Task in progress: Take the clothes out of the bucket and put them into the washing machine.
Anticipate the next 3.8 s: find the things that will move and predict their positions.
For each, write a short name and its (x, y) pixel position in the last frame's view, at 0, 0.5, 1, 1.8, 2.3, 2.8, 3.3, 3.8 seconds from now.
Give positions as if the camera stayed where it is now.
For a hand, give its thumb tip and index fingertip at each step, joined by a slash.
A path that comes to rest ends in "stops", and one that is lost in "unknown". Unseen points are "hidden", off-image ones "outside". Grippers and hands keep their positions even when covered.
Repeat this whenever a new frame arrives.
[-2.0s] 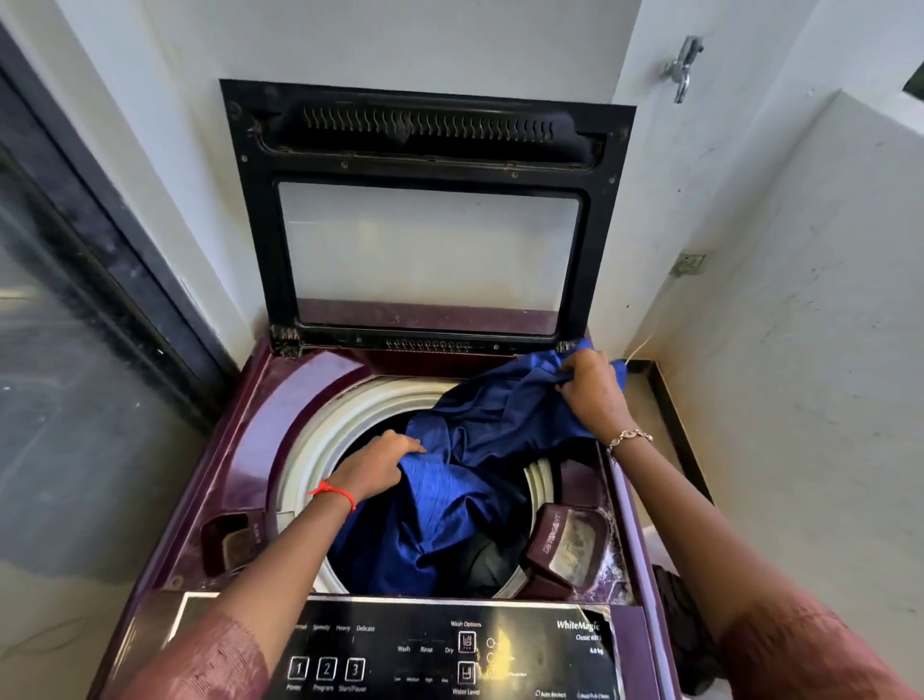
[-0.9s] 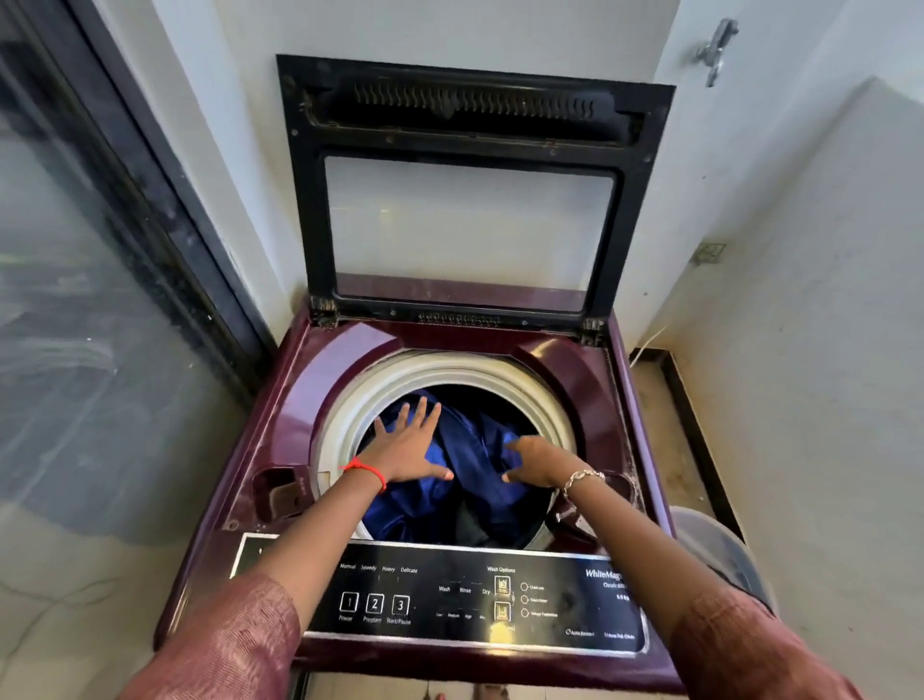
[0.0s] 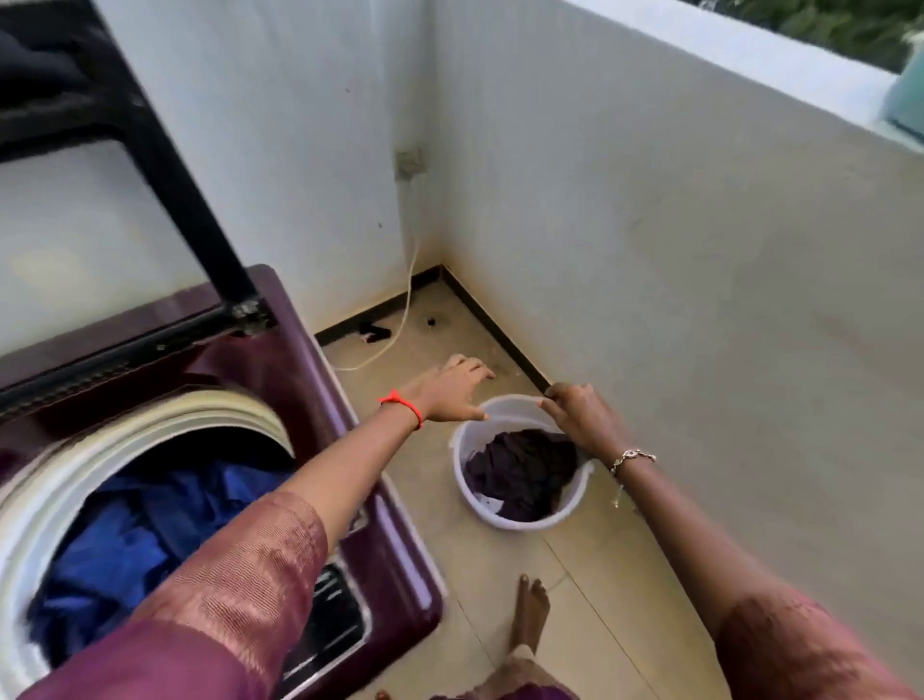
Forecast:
dark brown garment with white lining: (520, 472) (520, 472) (520, 472) (513, 448) (548, 405) (589, 326) (550, 275) (207, 339)
left hand: (487, 412)/(489, 370) (508, 453)/(514, 415) (490, 491)/(496, 448) (477, 477)/(492, 457) (495, 438)/(510, 425) (496, 359)/(511, 351) (405, 286)/(424, 252) outside/(25, 278)
right hand: (539, 398)/(547, 405) (565, 476)/(565, 441) (534, 500)/(516, 456) (530, 496)/(508, 460) (561, 439)/(535, 426) (596, 360)/(554, 338) (546, 265)/(488, 247) (291, 243)/(183, 224)

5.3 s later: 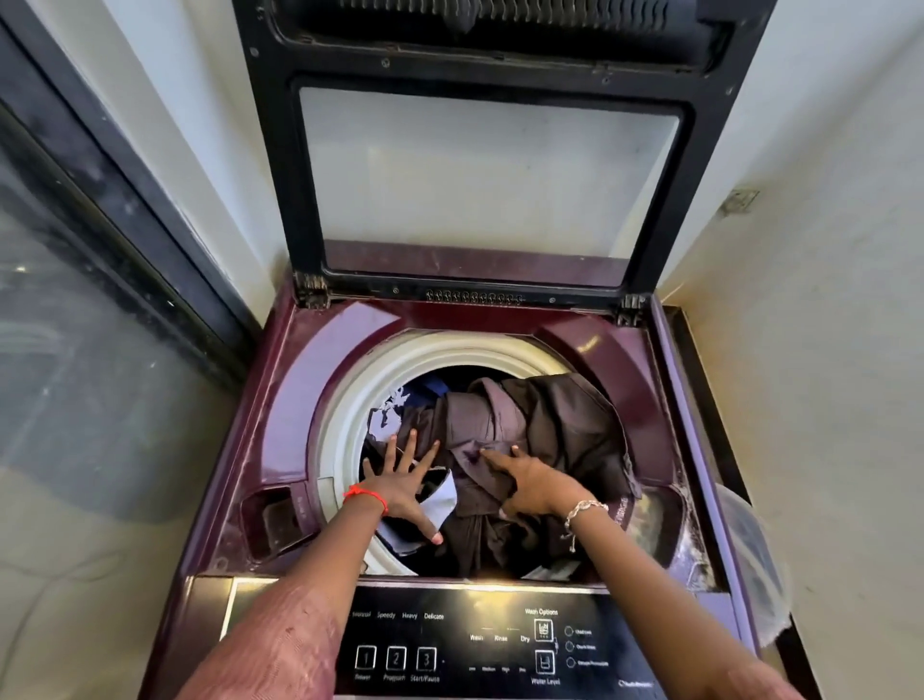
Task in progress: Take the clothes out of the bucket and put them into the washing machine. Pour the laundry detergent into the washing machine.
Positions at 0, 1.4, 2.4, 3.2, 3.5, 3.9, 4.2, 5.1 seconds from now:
dark brown garment with white lining: (498, 465) (495, 473) (474, 469) (490, 469) stops
left hand: (438, 542)/(435, 442) (460, 493)/(453, 420) (455, 501)/(447, 421) (554, 467)/(555, 418) (726, 450)/(729, 409) outside outside outside
right hand: (503, 512)/(481, 444) (511, 451)/(565, 395) (483, 447)/(533, 426) (565, 461)/(569, 439) (759, 459)/(763, 437) outside outside unknown

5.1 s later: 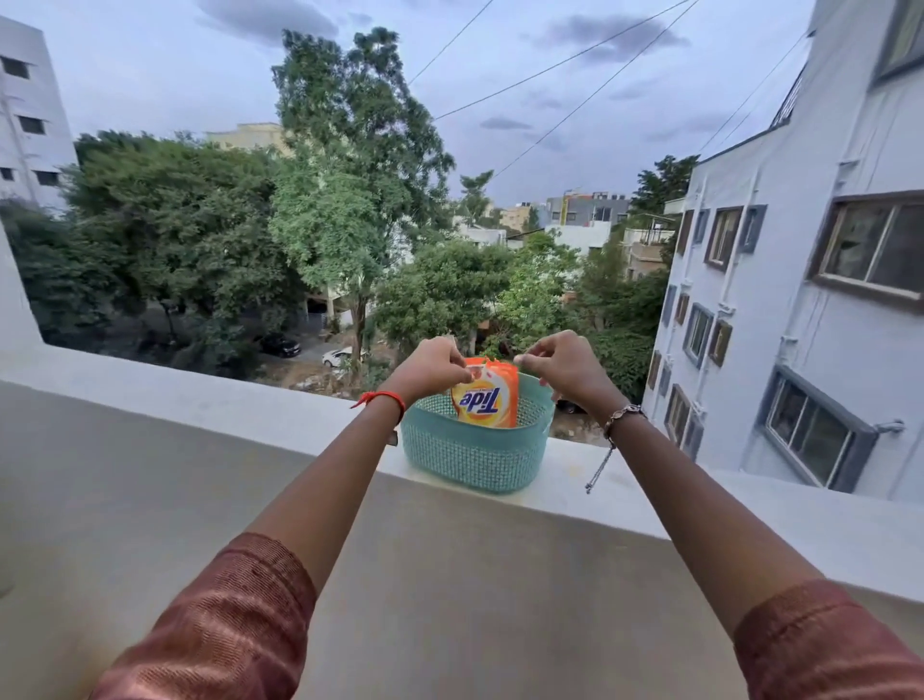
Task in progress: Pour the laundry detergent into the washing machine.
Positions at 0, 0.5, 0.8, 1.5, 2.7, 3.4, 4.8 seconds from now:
orange Tide detergent packet: (485, 397) (483, 397) (480, 398) (387, 389) hidden hidden hidden
clear plastic spoon: (454, 358) (452, 350) (448, 349) (333, 299) hidden hidden hidden
left hand: (468, 375)/(461, 379) (456, 399)/(461, 398) (445, 385)/(453, 391) (336, 349)/(345, 363) unknown
right hand: (516, 357)/(525, 367) (497, 383)/(508, 372) (502, 372)/(505, 373) (418, 341)/(418, 352) unknown

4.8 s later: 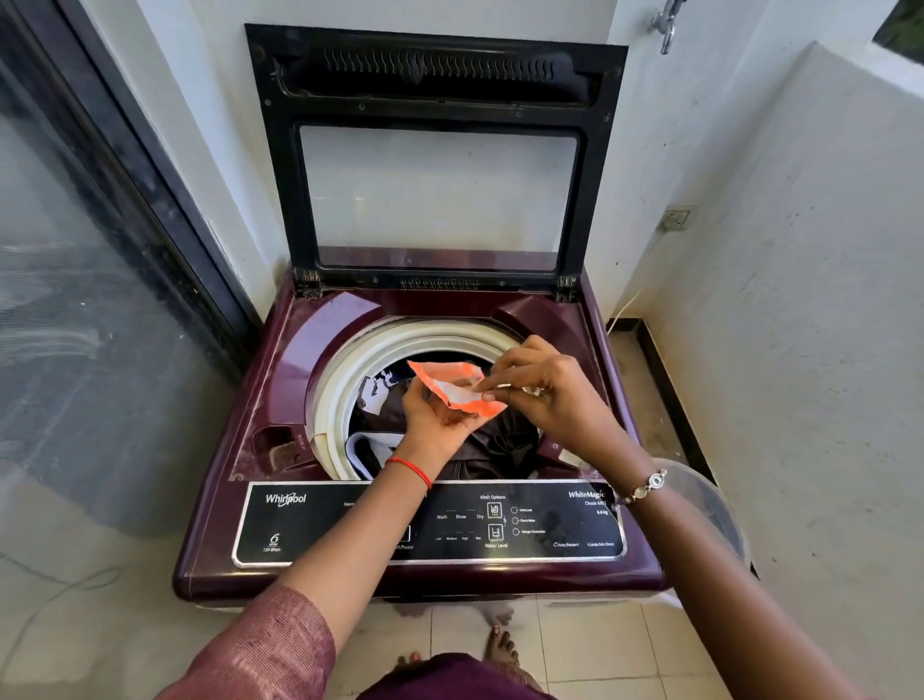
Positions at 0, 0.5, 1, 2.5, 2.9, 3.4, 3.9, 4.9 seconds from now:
orange Tide detergent packet: (455, 394) (456, 384) (460, 386) (501, 385) (523, 392) (525, 386) (504, 387) (509, 385)
clear plastic spoon: (491, 391) (488, 384) (500, 390) (569, 387) (589, 390) (610, 389) (644, 422) (637, 449)
left hand: (436, 374)/(467, 368) (428, 364)/(458, 363) (429, 359)/(465, 365) (476, 365)/(499, 383) (501, 372)/(527, 394) (499, 368)/(524, 388) (482, 372)/(507, 390) (488, 371)/(514, 390)
right hand: (486, 393)/(472, 384) (484, 384)/(483, 376) (501, 393)/(498, 387) (617, 397)/(608, 391) (635, 403)/(629, 397) (660, 403)/(654, 397) (691, 439)/(683, 432) (646, 451)/(642, 437)

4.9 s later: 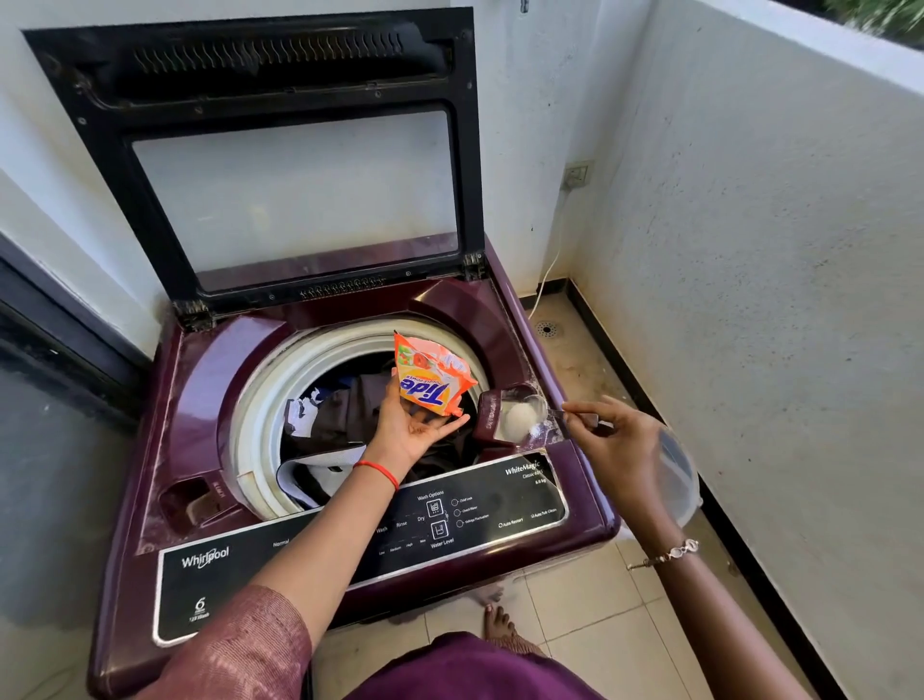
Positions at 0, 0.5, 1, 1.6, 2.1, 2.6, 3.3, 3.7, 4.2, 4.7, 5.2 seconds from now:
clear plastic spoon: (556, 416) (535, 368) (475, 385) (473, 394) (477, 385) (482, 379) (486, 376) (505, 376) (569, 395) (551, 404) (546, 353)
right hand: (565, 416)/(557, 404) (554, 371)/(550, 356) (482, 390)/(470, 380) (474, 399)/(468, 389) (490, 394)/(487, 383) (514, 386)/(512, 375) (535, 384)/(530, 373) (563, 385)/(556, 374) (601, 403)/(600, 394) (547, 402)/(540, 396) (559, 347)/(550, 339)

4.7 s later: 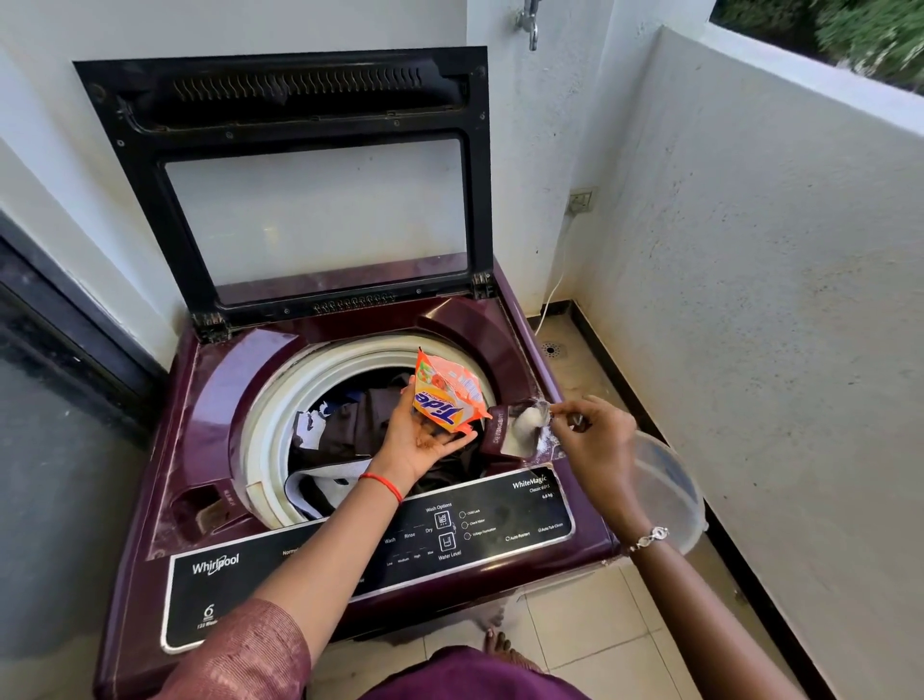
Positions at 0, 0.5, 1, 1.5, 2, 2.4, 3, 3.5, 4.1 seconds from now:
orange Tide detergent packet: (448, 394) (444, 392) (443, 377) (497, 325) (698, 296) outside outside outside outside
clear plastic spoon: (559, 419) (555, 367) (498, 359) (572, 293) (836, 250) outside outside outside outside
left hand: (421, 381)/(448, 394) (417, 378)/(444, 390) (421, 367)/(447, 384) (459, 328)/(502, 349) (652, 342)/(653, 313) outside outside outside outside
right hand: (555, 416)/(548, 411) (568, 362)/(559, 354) (504, 350)/(495, 340) (508, 336)/(503, 334) (705, 308)/(704, 303) outside outside outside outside

